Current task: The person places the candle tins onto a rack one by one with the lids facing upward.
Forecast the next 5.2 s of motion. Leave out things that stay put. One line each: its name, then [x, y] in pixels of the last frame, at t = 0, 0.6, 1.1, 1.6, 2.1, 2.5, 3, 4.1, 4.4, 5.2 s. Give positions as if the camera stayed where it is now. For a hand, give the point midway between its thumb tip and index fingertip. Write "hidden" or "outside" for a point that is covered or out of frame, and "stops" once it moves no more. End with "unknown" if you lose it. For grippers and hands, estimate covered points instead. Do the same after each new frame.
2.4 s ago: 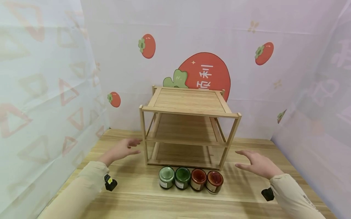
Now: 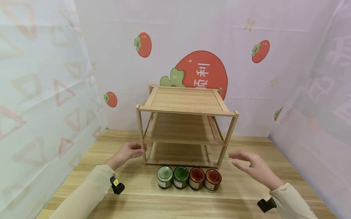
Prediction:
amber candle jar with silver lid: [213, 180] [213, 180] [213, 180] [213, 180] [213, 180] [213, 180] [213, 180] [218, 168] [216, 164] [215, 165]
right hand: [231, 160] [218, 169] [215, 174] [214, 178] [215, 181] [214, 181] [213, 182] [217, 170] [216, 164] [214, 165]

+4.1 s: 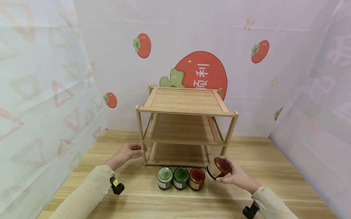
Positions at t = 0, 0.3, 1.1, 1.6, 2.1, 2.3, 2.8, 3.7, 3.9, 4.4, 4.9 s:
amber candle jar with silver lid: [218, 168] [216, 165] [215, 166] [213, 169] [212, 168] [212, 167] [211, 163] [210, 144] [207, 134] [192, 107] [181, 87]
right hand: [217, 170] [216, 165] [214, 165] [213, 164] [212, 165] [212, 165] [212, 160] [211, 140] [208, 130] [193, 101] [181, 80]

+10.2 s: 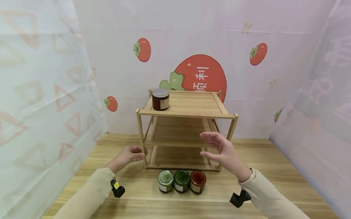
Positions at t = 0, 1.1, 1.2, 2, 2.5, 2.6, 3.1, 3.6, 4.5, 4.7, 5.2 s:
amber candle jar with black lid: [197, 182] [197, 182] [197, 182] [197, 182] [198, 182] [198, 182] [198, 182] [198, 182] [208, 163] [205, 166] [204, 166]
right hand: [203, 146] [203, 177] [202, 178] [201, 183] [199, 183] [199, 184] [198, 185] [198, 185] [205, 162] stops

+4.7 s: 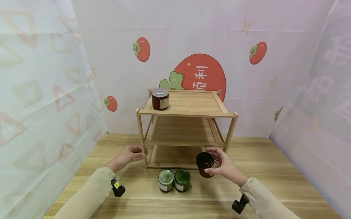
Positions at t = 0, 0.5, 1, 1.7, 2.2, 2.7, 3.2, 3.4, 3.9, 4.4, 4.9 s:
amber candle jar with black lid: [206, 165] [204, 165] [204, 161] [205, 135] [201, 103] [189, 89] [183, 90] [181, 92] [179, 96] [177, 99] [177, 100]
right hand: [206, 161] [204, 162] [205, 158] [207, 131] [203, 98] [190, 82] [184, 84] [182, 86] [178, 90] [177, 93] [176, 95]

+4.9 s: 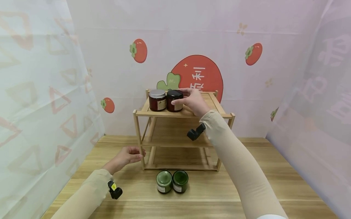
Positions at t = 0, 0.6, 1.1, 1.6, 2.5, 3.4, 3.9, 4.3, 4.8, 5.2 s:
right hand: [174, 96] [174, 94] [180, 88] [183, 90] [187, 127] [185, 165] [185, 176] [184, 179] [183, 181] [182, 182]

